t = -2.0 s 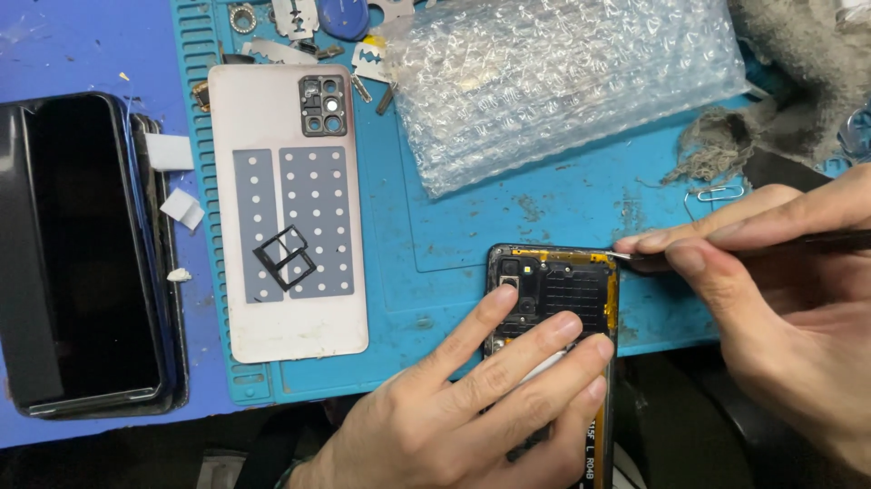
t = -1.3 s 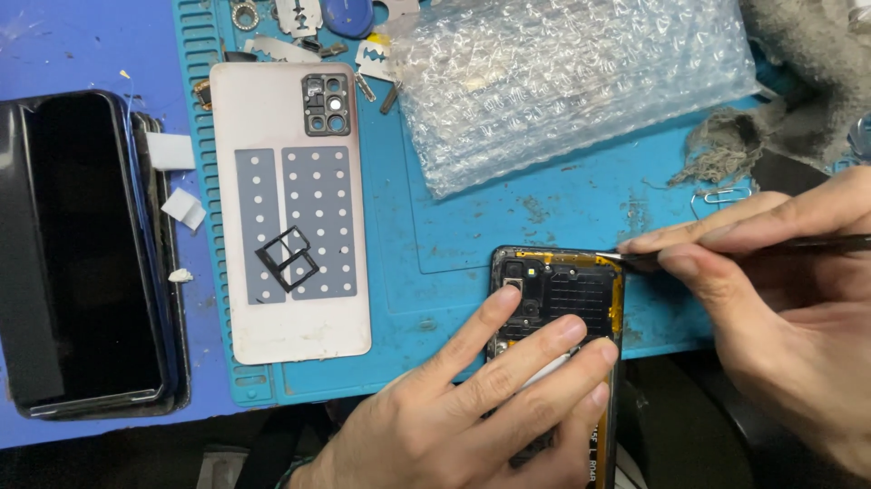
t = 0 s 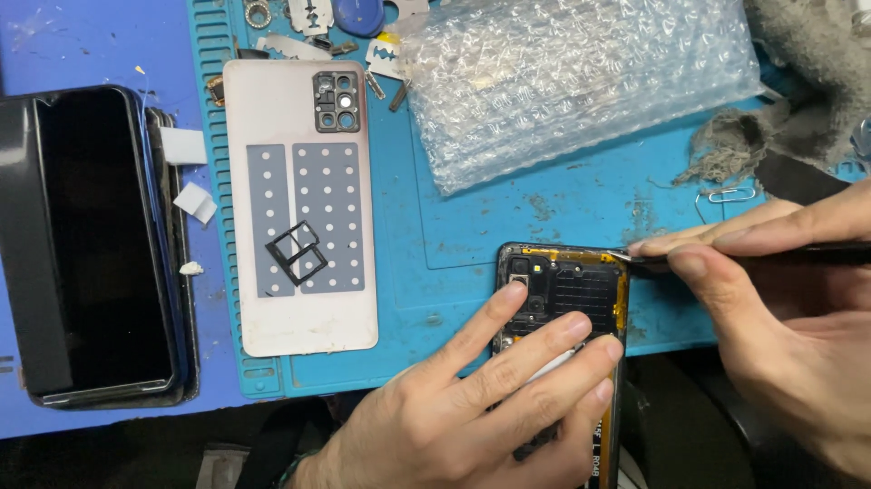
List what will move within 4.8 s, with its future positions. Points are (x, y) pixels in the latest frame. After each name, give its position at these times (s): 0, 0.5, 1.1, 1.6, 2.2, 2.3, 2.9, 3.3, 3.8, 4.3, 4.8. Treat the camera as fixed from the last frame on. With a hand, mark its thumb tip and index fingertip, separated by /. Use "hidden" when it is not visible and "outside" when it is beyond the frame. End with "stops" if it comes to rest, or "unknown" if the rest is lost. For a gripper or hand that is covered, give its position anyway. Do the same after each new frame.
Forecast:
black metal tweezers: (770, 257) (764, 253) (792, 252) (780, 254) (772, 258) (789, 255) (788, 258) (787, 256) (770, 273) (756, 279) (765, 255)
right hand: (683, 257)/(738, 230) (680, 255)/(741, 226) (699, 247)/(756, 221) (692, 250)/(752, 224) (685, 259)/(743, 230) (698, 254)/(757, 227) (700, 252)/(758, 226) (694, 254)/(750, 225) (699, 255)/(695, 255) (679, 258)/(703, 272) (708, 246)/(751, 230)

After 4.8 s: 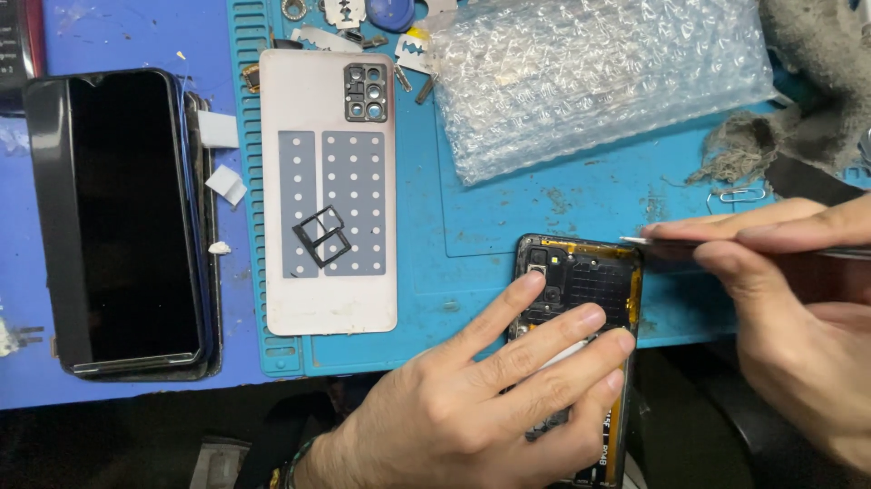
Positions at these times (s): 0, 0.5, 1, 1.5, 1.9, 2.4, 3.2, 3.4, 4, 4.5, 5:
black metal tweezers: (776, 250) (782, 242) (773, 236) (778, 237) (767, 241) (770, 241) (764, 233) (772, 238) (773, 241) (760, 241) (768, 246)
right hand: (719, 241)/(762, 226) (700, 234)/(747, 209) (691, 235)/(741, 208) (699, 237)/(744, 213) (677, 244)/(732, 216) (684, 241)/(733, 211) (682, 238)/(733, 207) (689, 239)/(738, 211) (690, 242)/(744, 218) (677, 244)/(720, 222) (687, 244)/(732, 223)

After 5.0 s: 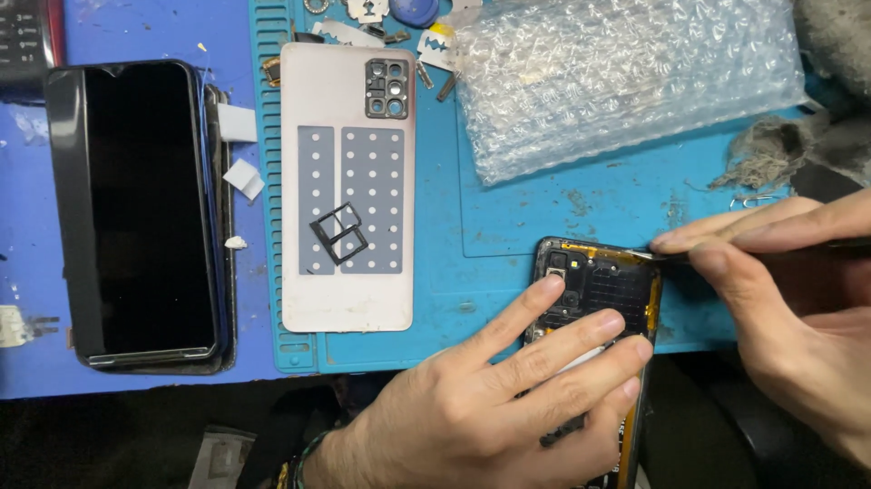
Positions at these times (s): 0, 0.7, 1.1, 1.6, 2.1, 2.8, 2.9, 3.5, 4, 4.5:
black metal tweezers: (789, 253) (783, 262) (798, 252) (783, 249) (790, 254) (818, 280) (808, 278) (799, 279) (790, 275) (767, 273)
opened smartphone with exposed internals: (582, 374) (577, 375) (578, 376) (579, 379) (582, 384) (581, 401) stops
left hand: (602, 405)/(617, 397) (599, 407)/(611, 395) (602, 407)/(613, 398) (605, 413)/(616, 400) (610, 413)/(614, 404) (602, 432)/(621, 419) (599, 437)/(620, 421) (614, 427)/(612, 426) stops
right hand: (705, 249)/(752, 228) (693, 252)/(731, 253) (711, 247)/(766, 223) (691, 253)/(753, 225) (692, 251)/(759, 226) (738, 264)/(787, 245) (716, 273)/(771, 249) (702, 267)/(741, 251) (688, 268)/(740, 253) (664, 272)/(733, 251)

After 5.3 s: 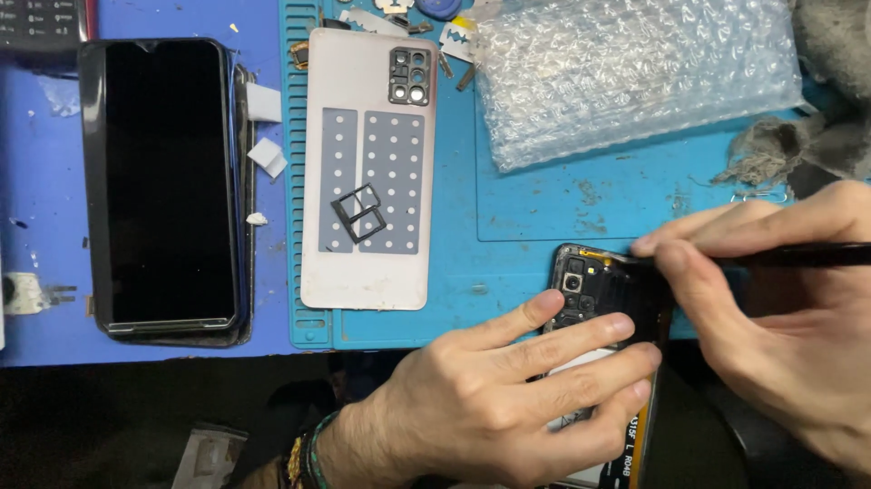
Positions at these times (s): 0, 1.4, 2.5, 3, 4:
black metal tweezers: (768, 257) (761, 263) (768, 281) (787, 276) (768, 282)
right hand: (669, 252)/(730, 234) (676, 267)/(739, 243) (683, 275)/(750, 253) (692, 261)/(753, 248) (678, 270)/(750, 257)

